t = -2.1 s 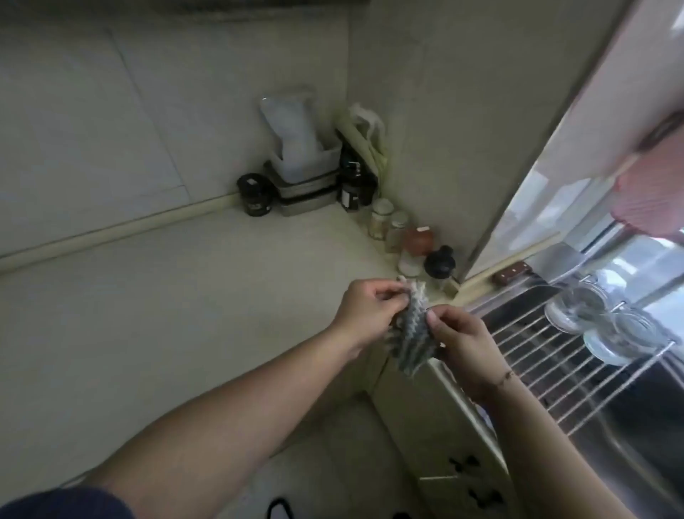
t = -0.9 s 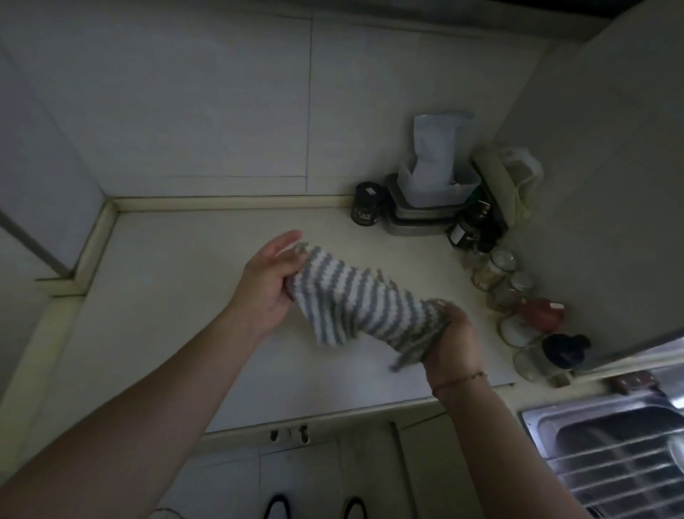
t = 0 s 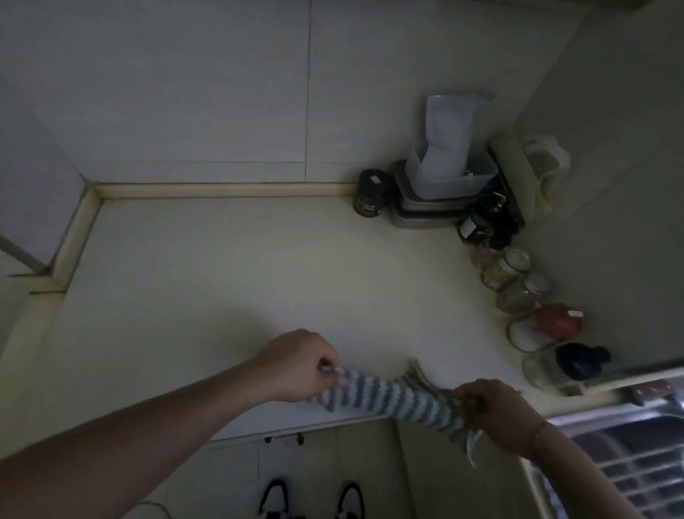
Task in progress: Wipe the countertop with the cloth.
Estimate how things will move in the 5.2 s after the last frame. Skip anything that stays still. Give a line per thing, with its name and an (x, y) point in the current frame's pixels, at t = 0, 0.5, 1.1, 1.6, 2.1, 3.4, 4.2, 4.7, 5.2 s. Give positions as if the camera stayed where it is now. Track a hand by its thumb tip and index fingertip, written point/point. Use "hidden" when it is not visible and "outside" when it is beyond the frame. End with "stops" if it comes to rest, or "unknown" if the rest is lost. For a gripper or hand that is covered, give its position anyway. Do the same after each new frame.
gray and white striped cloth: (393, 400) (489, 360) (496, 373) (485, 326) (457, 330) (213, 349) (55, 368) (84, 386) (134, 236)
left hand: (345, 373)/(320, 375) (452, 308)/(449, 304) (510, 356)/(519, 337) (503, 366)/(499, 338) (475, 367)/(479, 337) (218, 390)/(238, 352) (60, 417)/(77, 367) (63, 435)/(77, 400) (130, 255)/(130, 231)
right hand: (461, 417)/(448, 406) (538, 365)/(534, 373) (507, 386)/(516, 376) (509, 379)/(510, 355) (476, 387)/(479, 367) (217, 411)/(239, 387) (76, 430)/(100, 401) (93, 443)/(104, 412) (149, 256)/(146, 234)

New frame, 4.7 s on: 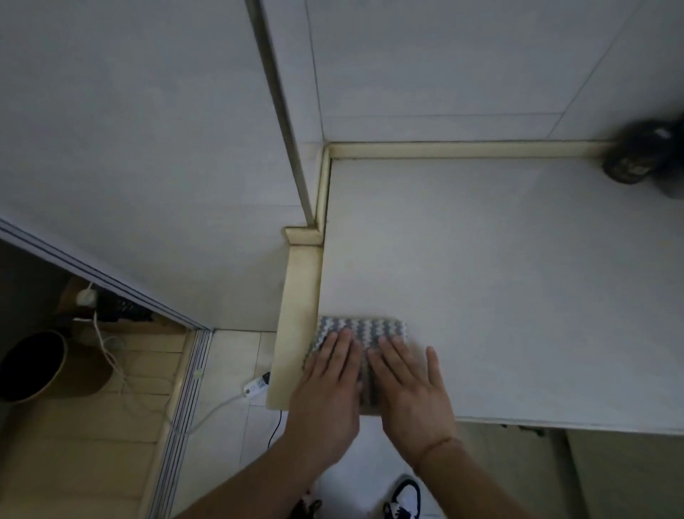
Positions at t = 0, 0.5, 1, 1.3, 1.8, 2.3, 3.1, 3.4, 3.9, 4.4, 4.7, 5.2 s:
gray and white striped cloth: (361, 338) (373, 196) (368, 163) (368, 238) (437, 369) (485, 260) (464, 175) (499, 282) (611, 344) (555, 182) (544, 160) (555, 195)
left hand: (359, 381)/(352, 349) (372, 214)/(367, 190) (370, 184)/(365, 162) (374, 265)/(363, 235) (460, 415)/(431, 366) (502, 291)/(484, 260) (469, 194)/(461, 174) (517, 316)/(498, 281) (643, 403)/(604, 363) (564, 201)/(551, 183) (551, 181)/(540, 161) (563, 220)/(552, 199)
right hand: (386, 395)/(375, 366) (390, 216)/(381, 194) (379, 181)/(372, 162) (379, 262)/(372, 234) (464, 408)/(441, 362) (504, 286)/(491, 258) (474, 194)/(467, 172) (522, 314)/(503, 280) (662, 406)/(628, 384) (565, 204)/(554, 182) (553, 177)/(543, 162) (571, 220)/(558, 197)

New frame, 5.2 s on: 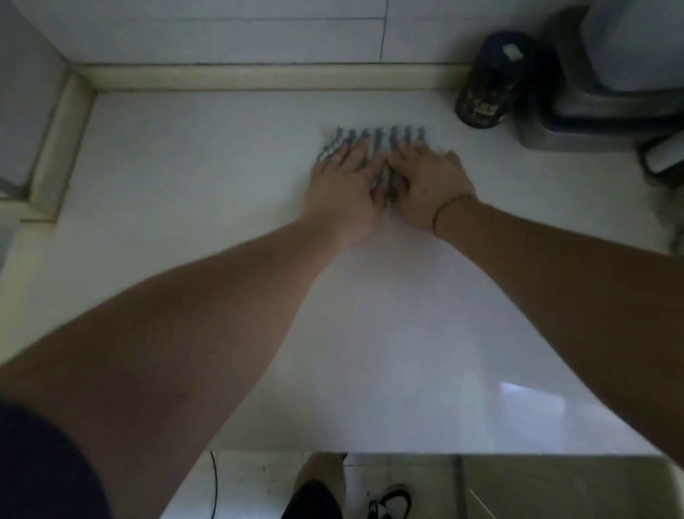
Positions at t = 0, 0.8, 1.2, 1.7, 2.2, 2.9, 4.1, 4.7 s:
gray and white striped cloth: (378, 146) (532, 336) (550, 172) (581, 168) (631, 250) (659, 395) (85, 307) (136, 110)
left hand: (382, 181)/(378, 150) (543, 393)/(524, 351) (553, 207)/(552, 172) (593, 202)/(586, 166) (625, 297)/(641, 250) (657, 462)/(646, 408) (65, 359)/(89, 315) (144, 143)/(141, 107)
right hand: (396, 180)/(388, 147) (580, 406)/(536, 344) (561, 210)/(556, 179) (583, 194)/(578, 173) (658, 281)/(639, 267) (671, 469)/(650, 428) (90, 375)/(126, 337) (151, 137)/(154, 110)

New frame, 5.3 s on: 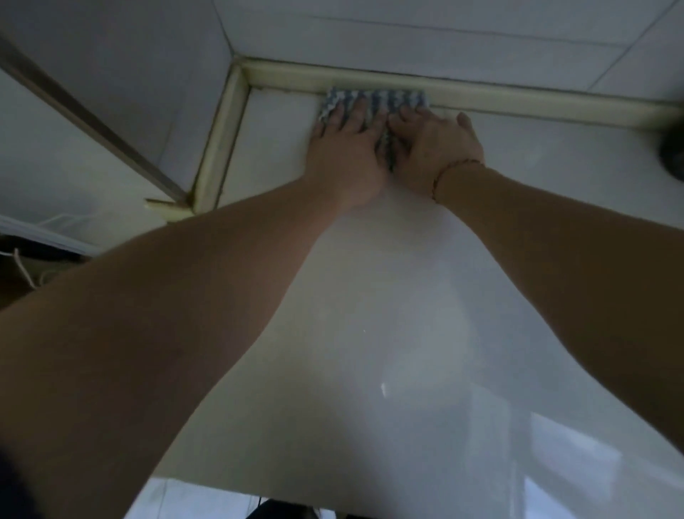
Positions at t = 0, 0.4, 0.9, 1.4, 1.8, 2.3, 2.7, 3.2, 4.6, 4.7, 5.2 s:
gray and white striped cloth: (378, 107) (391, 191) (389, 451) (550, 244) (557, 133) (564, 233) (554, 457) outside outside outside outside
left hand: (383, 144)/(379, 107) (394, 232)/(391, 190) outside/(384, 451) (548, 295)/(543, 245) (559, 173)/(551, 133) (561, 280)/(559, 233) outside/(552, 465) outside outside outside outside
right hand: (395, 138)/(391, 111) (410, 229)/(401, 192) outside/(404, 459) (572, 282)/(553, 242) (571, 163)/(558, 133) (580, 272)/(561, 230) outside/(553, 483) outside outside outside outside

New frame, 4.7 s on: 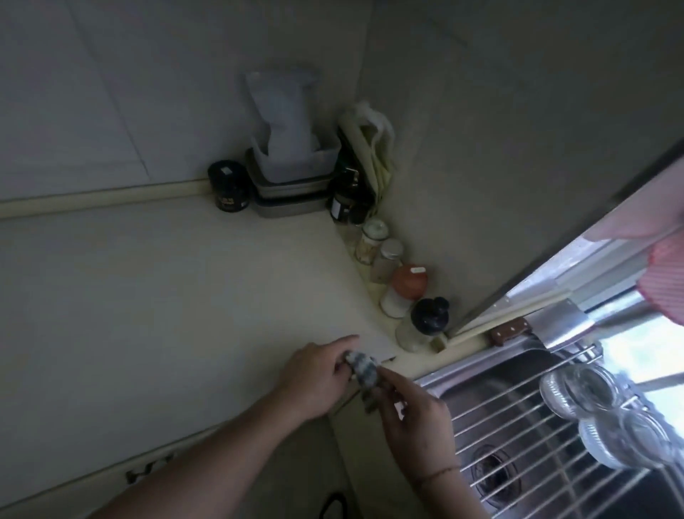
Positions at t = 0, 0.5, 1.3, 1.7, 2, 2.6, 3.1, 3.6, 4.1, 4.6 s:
gray and white striped cloth: (363, 372) (357, 292) (403, 333) (415, 346) (409, 362) (373, 383) (386, 377) (406, 423) outside outside
clear bottle with black cap: (422, 324) (422, 324) (457, 343) (472, 353) (473, 349) (428, 327) (419, 323) stops
left hand: (348, 356)/(360, 329) (355, 307)/(357, 277) (396, 373)/(402, 331) (402, 385)/(411, 375) (389, 382)/(405, 379) (354, 400)/(371, 399) (362, 374)/(394, 364) (371, 430)/(398, 425) outside outside
right hand: (375, 390)/(370, 372) (417, 337)/(454, 313) (420, 345)/(478, 326) (442, 345)/(498, 344) (440, 345)/(498, 335) (403, 323)/(445, 313) (401, 326)/(440, 313) (492, 455)/(484, 446) outside outside

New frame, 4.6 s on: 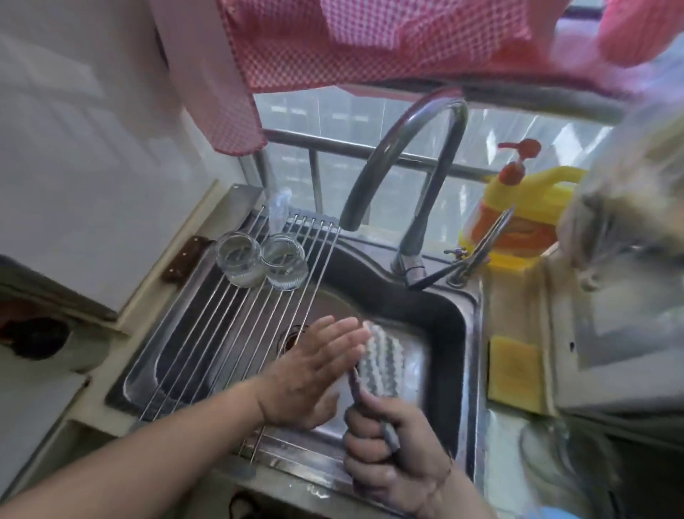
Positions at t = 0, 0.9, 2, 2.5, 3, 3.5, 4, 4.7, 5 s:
gray and white striped cloth: (378, 369) hidden (342, 380) outside hidden hidden outside hidden hidden
left hand: (343, 386)/(370, 334) (351, 356)/(358, 357) (334, 355)/(335, 362) outside unknown
right hand: (344, 400)/(372, 430) (361, 375)/(361, 381) (328, 401)/(354, 372) outside unknown

